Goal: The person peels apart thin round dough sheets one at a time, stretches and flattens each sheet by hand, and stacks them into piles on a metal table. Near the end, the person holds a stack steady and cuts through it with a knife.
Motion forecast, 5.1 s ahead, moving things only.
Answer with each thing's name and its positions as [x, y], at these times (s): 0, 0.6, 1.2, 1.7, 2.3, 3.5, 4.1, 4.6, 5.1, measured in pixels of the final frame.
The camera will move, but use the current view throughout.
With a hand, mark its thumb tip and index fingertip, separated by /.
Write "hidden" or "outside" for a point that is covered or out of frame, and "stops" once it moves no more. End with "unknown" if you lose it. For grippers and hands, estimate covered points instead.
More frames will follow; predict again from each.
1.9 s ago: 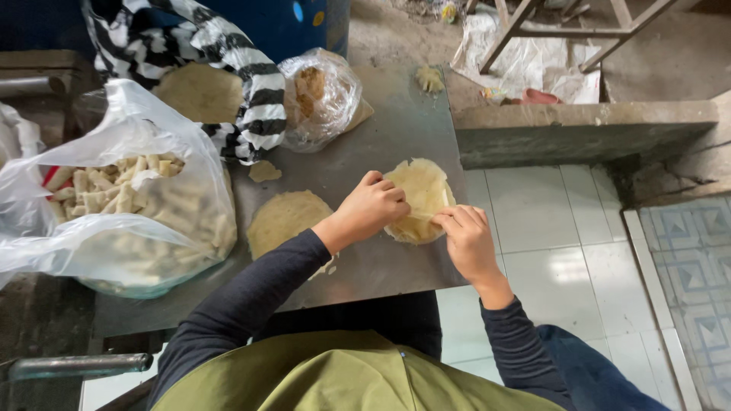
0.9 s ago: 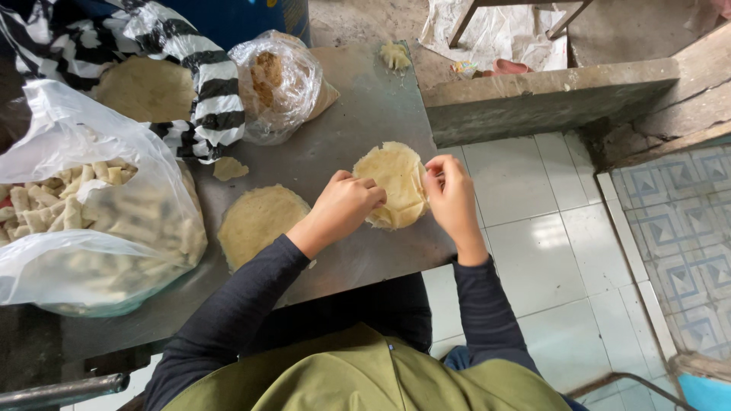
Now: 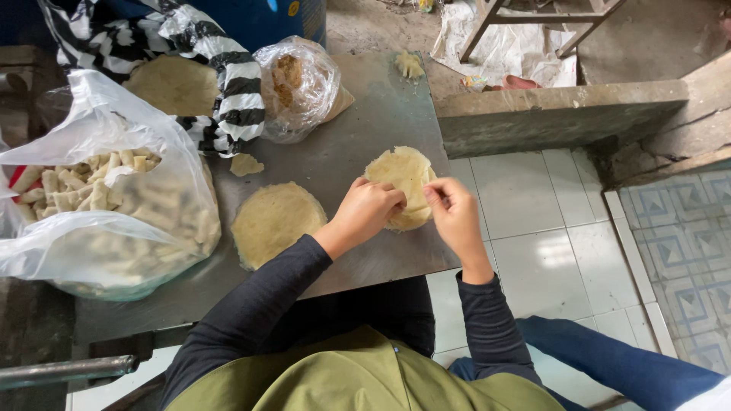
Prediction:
thin round dough sheet: [278, 223] [278, 223] [278, 223] [276, 227] [279, 223] [284, 226] [273, 282] [342, 264] [438, 169]
left hand: [396, 210]/[398, 208] [386, 218]/[391, 219] [269, 260]/[259, 236] [253, 259]/[254, 255] [260, 250]/[222, 227] [278, 232]/[281, 232] [265, 245]/[282, 233] [322, 311]/[332, 228] [410, 156]/[424, 139]
right hand: [421, 191]/[424, 190] [440, 184]/[438, 181] [321, 264]/[313, 248] [291, 245]/[293, 240] [290, 236]/[294, 233] [308, 228]/[294, 212] [298, 305]/[281, 293] [357, 228]/[347, 226] [455, 158]/[457, 144]

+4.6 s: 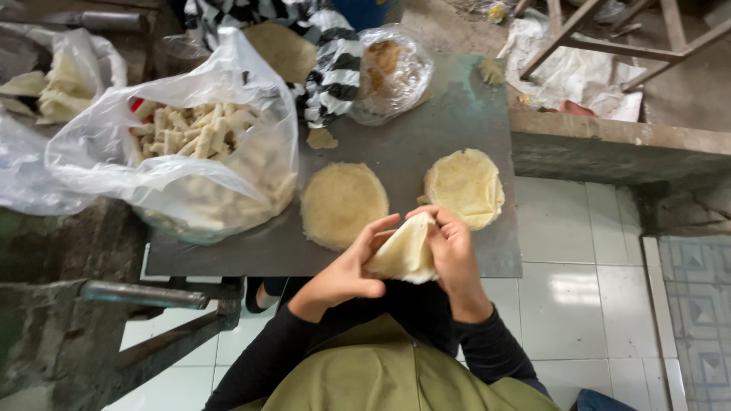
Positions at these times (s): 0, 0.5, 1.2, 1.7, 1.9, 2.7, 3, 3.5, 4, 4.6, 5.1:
thin round dough sheet: [405, 251] [521, 176] [463, 194] stops
left hand: [387, 291]/[399, 216] [492, 160]/[513, 145] [449, 163]/[445, 164] [448, 156]/[444, 158] [442, 158]/[436, 155] [360, 223]/[356, 219] [361, 214]/[355, 211] [349, 214]/[347, 213] [379, 202]/[374, 196] [361, 202]/[358, 203] [366, 213]/[363, 209]
right hand: [422, 221]/[411, 216] [540, 169]/[547, 155] [486, 170]/[489, 174] [482, 166]/[489, 167] [483, 166]/[494, 160] [378, 215]/[370, 209] [375, 203]/[378, 193] [373, 212]/[378, 214] [384, 218]/[384, 217] [372, 187]/[375, 173] [360, 186]/[372, 182]

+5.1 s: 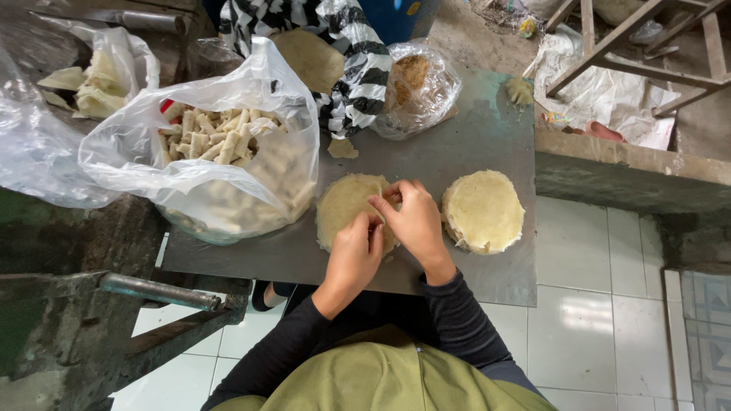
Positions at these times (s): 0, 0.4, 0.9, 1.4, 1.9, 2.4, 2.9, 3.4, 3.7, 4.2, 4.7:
thin round dough sheet: [356, 210] [360, 217] [360, 224] [372, 252] [389, 230] [361, 213] [343, 216] [344, 216] [341, 213] [354, 212] [345, 199]
left hand: [382, 226]/[378, 222] [350, 200]/[369, 172] [352, 244]/[358, 226] [344, 268]/[354, 253] [375, 234]/[375, 225] [381, 245]/[338, 209] [346, 225]/[347, 213] [344, 225]/[350, 217] [345, 221]/[347, 217] [346, 221]/[351, 204] [346, 214]/[334, 191]
right hand: [377, 198]/[389, 195] [373, 202]/[370, 199] [365, 230]/[354, 213] [407, 258]/[379, 249] [415, 235]/[398, 218] [354, 183]/[353, 180] [368, 221]/[367, 196] [353, 213]/[352, 201] [355, 207]/[351, 203] [354, 208]/[348, 193] [360, 184]/[356, 186]

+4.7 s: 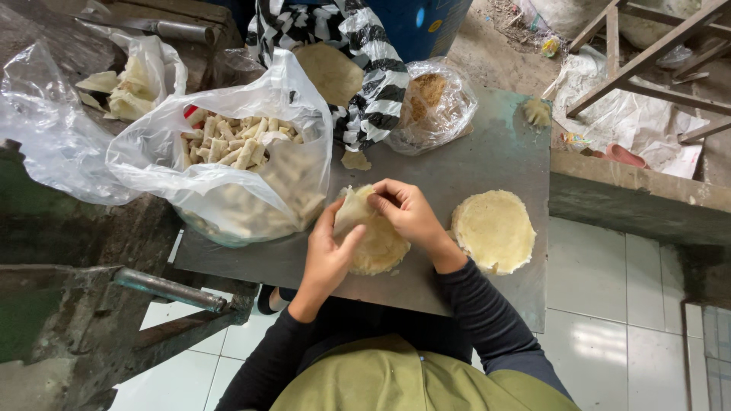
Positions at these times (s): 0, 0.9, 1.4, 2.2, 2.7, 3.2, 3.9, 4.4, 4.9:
thin round dough sheet: [355, 210] [292, 276] [470, 250] [509, 229] [505, 235] [505, 243] stops
thin round dough sheet: [376, 240] [362, 232] [360, 218] [360, 218] [360, 218] [368, 223] [383, 208] [399, 167] [442, 216]
left hand: [355, 226]/[345, 202] [290, 262]/[295, 267] [454, 225]/[465, 221] [461, 227]/[472, 234] [455, 239]/[470, 241] [365, 264]/[374, 253] [378, 270]/[384, 254] [378, 273]/[383, 261] [454, 214]/[466, 193]
right hand: [371, 197]/[367, 198] [363, 181]/[375, 182] [500, 228]/[470, 203] [528, 263]/[514, 258] [521, 270]/[506, 261] [395, 240]/[401, 224] [395, 179]/[405, 166] [417, 153]/[416, 147] [489, 203]/[492, 169]

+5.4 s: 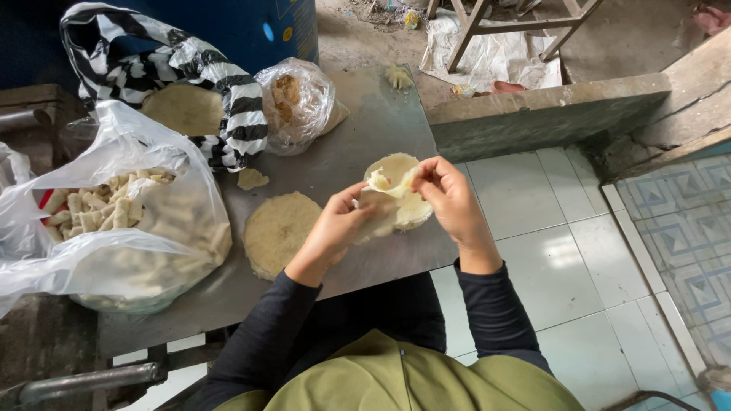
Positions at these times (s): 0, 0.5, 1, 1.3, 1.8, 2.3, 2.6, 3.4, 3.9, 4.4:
thin round dough sheet: [385, 200] [404, 186] [398, 189] stops
left hand: [380, 207]/[389, 186] [404, 156]/[408, 146] [381, 212]/[391, 207] [381, 221]/[388, 219] [395, 203]/[392, 182] [419, 220]/[384, 179] [346, 227]/[337, 201] [286, 242]/[285, 232] [260, 212]/[260, 201] [291, 221]/[270, 203]
right hand: [412, 180]/[411, 173] [429, 152]/[420, 148] [416, 216]/[409, 209] [418, 224]/[411, 216] [431, 186]/[435, 178] [426, 187]/[431, 177] [387, 205]/[389, 193] [302, 230]/[298, 221] [318, 251]/[307, 242] [318, 235]/[302, 228]

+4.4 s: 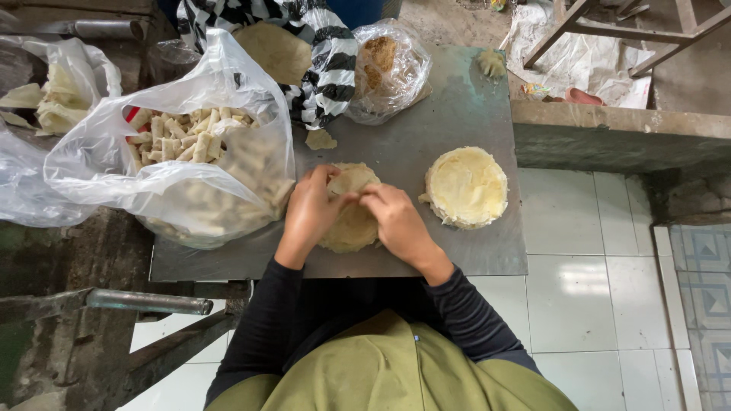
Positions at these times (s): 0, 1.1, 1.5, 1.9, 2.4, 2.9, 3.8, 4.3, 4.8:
thin round dough sheet: [349, 200] [337, 205] [335, 206] [339, 205] [337, 205] [340, 205] [340, 207] [340, 247] [458, 196]
left hand: [350, 191]/[332, 168] [341, 234]/[335, 215] [309, 227]/[309, 211] [317, 212]/[308, 184] [310, 214]/[306, 179] [315, 220]/[314, 209] [310, 213]/[310, 202] [314, 215]/[321, 201] [441, 194]/[443, 184]
right hand: [373, 212]/[358, 201] [336, 199]/[334, 196] [334, 200]/[336, 187] [339, 190]/[340, 181] [332, 199]/[328, 183] [344, 227]/[337, 206] [343, 214]/[341, 191] [360, 253]/[344, 248] [479, 190]/[481, 185]

